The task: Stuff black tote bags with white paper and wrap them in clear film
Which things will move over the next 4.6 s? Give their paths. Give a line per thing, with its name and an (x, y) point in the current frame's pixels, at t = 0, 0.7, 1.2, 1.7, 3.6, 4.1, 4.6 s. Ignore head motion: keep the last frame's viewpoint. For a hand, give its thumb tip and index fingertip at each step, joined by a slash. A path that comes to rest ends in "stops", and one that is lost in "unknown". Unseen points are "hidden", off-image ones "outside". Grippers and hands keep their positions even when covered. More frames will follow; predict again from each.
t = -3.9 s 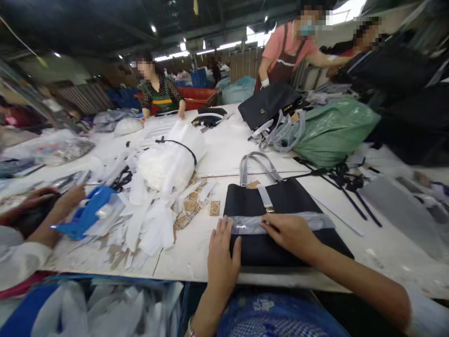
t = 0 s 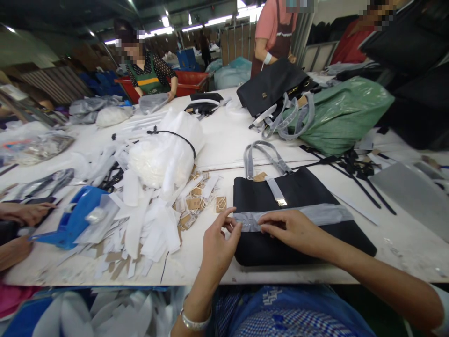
white foam strip: hidden hidden hidden hidden outside (354, 219) outside
left hand: (239, 223)/(236, 210) (240, 227)/(238, 211) (239, 229)/(240, 210) (241, 232)/(245, 214) outside (298, 229)/(275, 218) (344, 195)/(344, 197)
right hand: (263, 228)/(256, 228) (257, 228)/(257, 227) (258, 224)/(264, 223) (282, 228)/(287, 232) unknown

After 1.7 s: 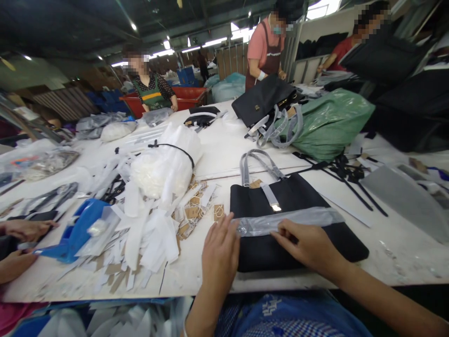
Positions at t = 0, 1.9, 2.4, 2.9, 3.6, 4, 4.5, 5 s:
black tote bag: (291, 223) (291, 223) (291, 223) (291, 223) (306, 212) (302, 214) (302, 215) (306, 210)
clear plastic film strip: (288, 222) (283, 230) stops
white foam strip: hidden outside (334, 219) outside (316, 177) (311, 183) (325, 180) (315, 190)
left hand: (236, 238)/(239, 221) outside (281, 230)/(263, 221) (330, 198)/(331, 200) (309, 181)/(310, 180) (306, 180)/(305, 180) (305, 180)/(304, 179) (305, 175)/(302, 174)

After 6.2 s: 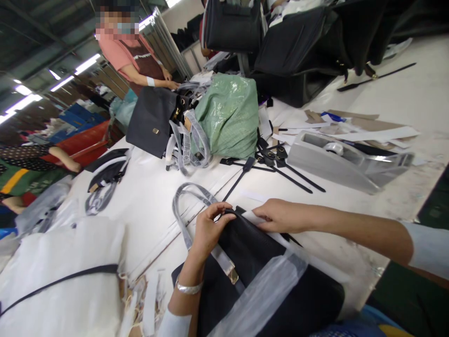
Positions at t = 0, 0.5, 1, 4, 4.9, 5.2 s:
black tote bag: (260, 286) (256, 288) (254, 294) outside (218, 308) (200, 310)
white foam strip: (265, 227) (287, 243) (295, 249) hidden hidden hidden
white foam strip: hidden hidden hidden hidden (102, 282) (115, 312)
left hand: (233, 214)/(231, 207) (256, 228)/(264, 218) (275, 238)/(274, 225) unknown
right hand: (259, 227)/(265, 228) (288, 231)/(280, 227) (316, 256)/(303, 258) outside (106, 300)/(119, 285) (119, 328)/(136, 304)

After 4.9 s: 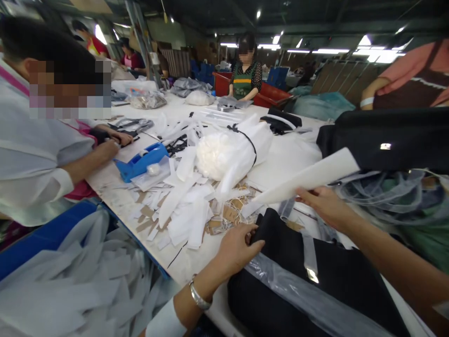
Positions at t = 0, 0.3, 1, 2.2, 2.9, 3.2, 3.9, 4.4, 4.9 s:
black tote bag: (316, 286) (317, 268) (307, 269) (312, 272) (322, 280) (315, 282) (318, 272) stops
white foam strip: (302, 181) (271, 192) (257, 215) (256, 248) (260, 254) (258, 260) (261, 252) (265, 259) (271, 262)
left hand: (262, 244)/(261, 229) (263, 246)/(270, 231) (261, 243)/(267, 231) (252, 288)/(253, 293) (253, 300)/(258, 294) (241, 300)/(246, 294) (244, 299)/(247, 304) (218, 289)/(227, 289) (238, 269)/(247, 275)
right hand: (294, 188)/(291, 189) (273, 201)/(275, 203) (262, 202)/(251, 206) (263, 250)/(264, 247) (264, 264)/(263, 261) (259, 235)/(258, 236) (283, 248)/(276, 237) (291, 243)/(289, 239) (288, 243)/(279, 228)

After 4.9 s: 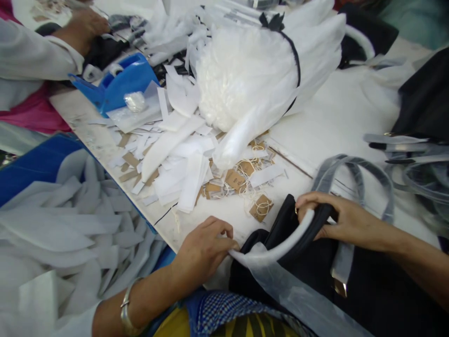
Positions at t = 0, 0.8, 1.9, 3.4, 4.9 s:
black tote bag: (340, 281) (340, 299) (367, 333) (299, 288) (327, 258)
left hand: (231, 244)/(241, 251) (247, 247)/(251, 247) (263, 247)/(264, 226) (383, 200)/(378, 185) outside/(439, 166)
right hand: (305, 234)/(296, 210) (293, 224)/(288, 197) outside/(439, 276) outside (443, 187)/(429, 171)

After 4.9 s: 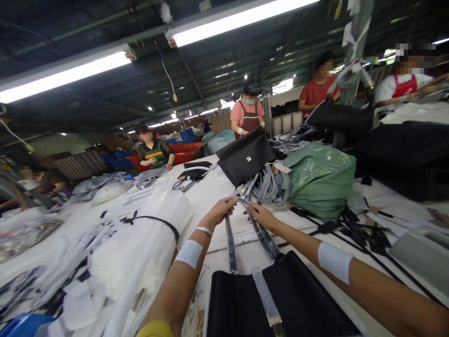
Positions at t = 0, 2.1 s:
black tote bag: (274, 304) outside
left hand: (240, 197)/(241, 202) (325, 316)/(329, 307)
right hand: (248, 208)/(243, 204) (191, 293)/(185, 287)

